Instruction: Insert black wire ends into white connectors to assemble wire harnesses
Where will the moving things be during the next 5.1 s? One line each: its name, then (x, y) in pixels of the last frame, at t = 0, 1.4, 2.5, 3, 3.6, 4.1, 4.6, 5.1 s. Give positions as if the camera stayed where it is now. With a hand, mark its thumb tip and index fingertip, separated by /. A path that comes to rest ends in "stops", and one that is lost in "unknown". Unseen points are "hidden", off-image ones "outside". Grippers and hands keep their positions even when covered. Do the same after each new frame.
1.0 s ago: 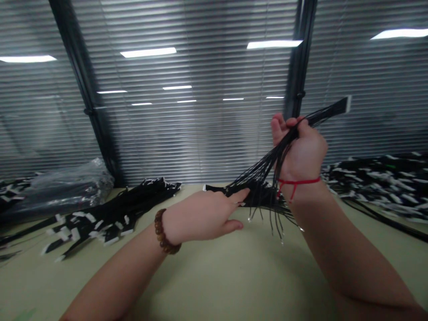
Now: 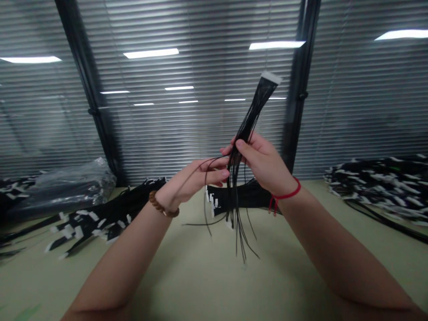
black wire harness with white connectors: (238, 150) (227, 174) (150, 147) (170, 155) (182, 173) (202, 183) (207, 178) (212, 191)
left hand: (232, 174)/(241, 164) (219, 156)/(217, 163) (117, 131)/(104, 134) (143, 133)/(140, 126) (176, 138)/(180, 133) (196, 152)/(204, 142) (195, 154)/(198, 147) (203, 161)/(200, 156)
right hand: (235, 139)/(233, 142) (222, 160)/(222, 170) (228, 161)/(224, 159) (226, 179)/(224, 174) (222, 188)/(221, 187) (210, 198)/(204, 187) (224, 182)/(225, 190) (234, 192)/(233, 203)

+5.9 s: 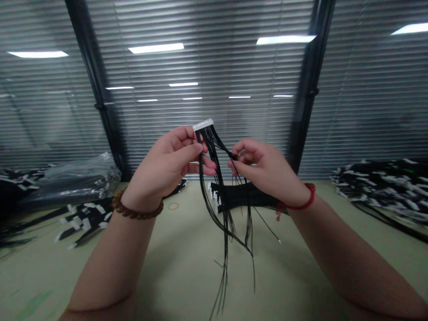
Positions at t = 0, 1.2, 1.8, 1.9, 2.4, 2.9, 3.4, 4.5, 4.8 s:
black wire harness with white connectors: (219, 183) (205, 183) (206, 193) (205, 193) (177, 175) (166, 162) (162, 163) (193, 182) (214, 191)
left hand: (207, 148)/(206, 145) (221, 149)/(215, 152) (226, 158)/(222, 168) (222, 157)/(222, 163) (182, 133)/(192, 135) (170, 124)/(169, 129) (166, 119)/(169, 126) (204, 150)/(205, 156) (225, 166)/(228, 166)
right hand: (229, 165)/(231, 159) (224, 163)/(234, 166) (218, 170)/(218, 173) (219, 168)/(222, 176) (227, 164)/(229, 172) (227, 167)/(228, 175) (229, 172)/(232, 173) (291, 166)/(277, 173) (237, 169)/(241, 178)

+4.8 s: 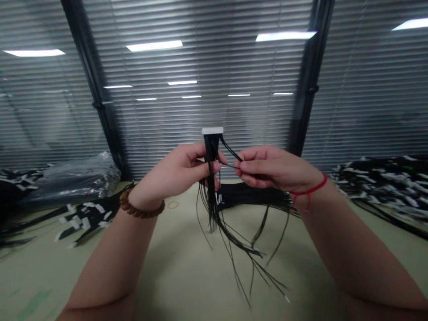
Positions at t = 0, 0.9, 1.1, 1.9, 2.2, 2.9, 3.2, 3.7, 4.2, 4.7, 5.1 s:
black wire harness with white connectors: (213, 189) (221, 191) (221, 191) (228, 191) (229, 191) (232, 187) (229, 187) (243, 192) (259, 190) (233, 182) (232, 178)
left hand: (224, 164)/(227, 163) (224, 163)/(223, 166) (221, 164)/(225, 165) (227, 171)/(228, 176) (230, 171)/(237, 172) (230, 169)/(236, 164) (236, 179)/(227, 181) (220, 157)/(206, 167) (200, 145)/(187, 156) (252, 198)/(249, 164) (235, 177)/(240, 163)
right hand: (236, 167)/(240, 175) (228, 166)/(237, 172) (230, 164)/(236, 169) (230, 167)/(233, 167) (231, 166)/(234, 168) (231, 165)/(231, 159) (230, 168)/(230, 165) (237, 163)/(227, 158) (248, 161)/(236, 151) (235, 156)/(233, 150) (242, 152)/(240, 144)

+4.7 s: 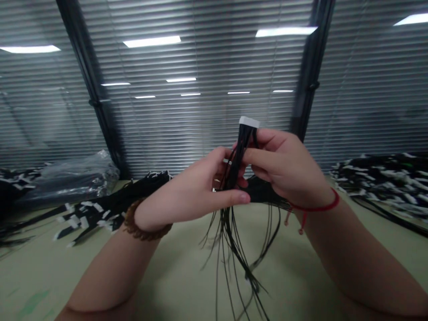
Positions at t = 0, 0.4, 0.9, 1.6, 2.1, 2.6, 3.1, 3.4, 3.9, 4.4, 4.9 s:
black wire harness with white connectors: (231, 181) (231, 177) (188, 159) (144, 142) (128, 144) (210, 185) (204, 185) (214, 193) (226, 193) (221, 188) (222, 134)
left hand: (251, 198)/(248, 163) (234, 176)/(239, 162) (194, 122)/(193, 131) (150, 107)/(155, 126) (119, 94)/(134, 130) (225, 149)/(225, 160) (223, 149)/(221, 155) (229, 163)/(232, 168) (234, 170)/(239, 168) (234, 158)/(231, 163) (192, 147)/(190, 155)
right hand: (233, 154)/(232, 148) (241, 151)/(239, 142) (232, 165)/(225, 161) (230, 166)/(225, 171) (225, 194)/(215, 196) (223, 167)/(224, 181) (245, 154)/(244, 168) (240, 154)/(246, 165) (238, 161)/(238, 167) (237, 158)/(246, 166) (271, 132)/(264, 140)

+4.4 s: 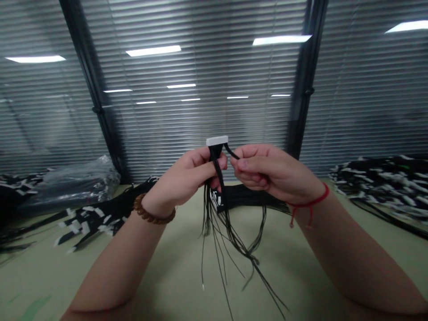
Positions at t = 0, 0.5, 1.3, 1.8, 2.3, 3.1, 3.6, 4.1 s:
black wire harness with white connectors: (218, 192) (220, 140) (160, 158) (211, 197) (236, 166) (197, 184) (200, 153) (189, 164)
left hand: (231, 163)/(228, 168) (192, 152)/(190, 159) (167, 122)/(167, 138) (227, 161)/(233, 152) (213, 142)/(205, 149) (202, 145)/(203, 147) (177, 136)/(179, 146) unknown
right hand: (233, 163)/(241, 170) (263, 140)/(258, 146) (230, 168)/(228, 164) (208, 197)/(206, 189) (221, 163)/(223, 171) (248, 161)/(215, 147) (274, 137)/(277, 125) (261, 135)/(260, 128)

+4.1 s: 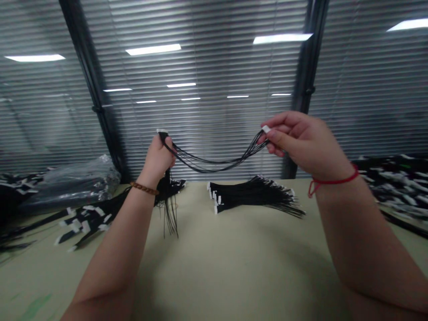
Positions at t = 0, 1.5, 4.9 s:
black wire harness with white connectors: (191, 162) (257, 139) (257, 269)
right hand: (264, 133)/(262, 126) (294, 114)/(296, 123) (228, 222)/(235, 227)

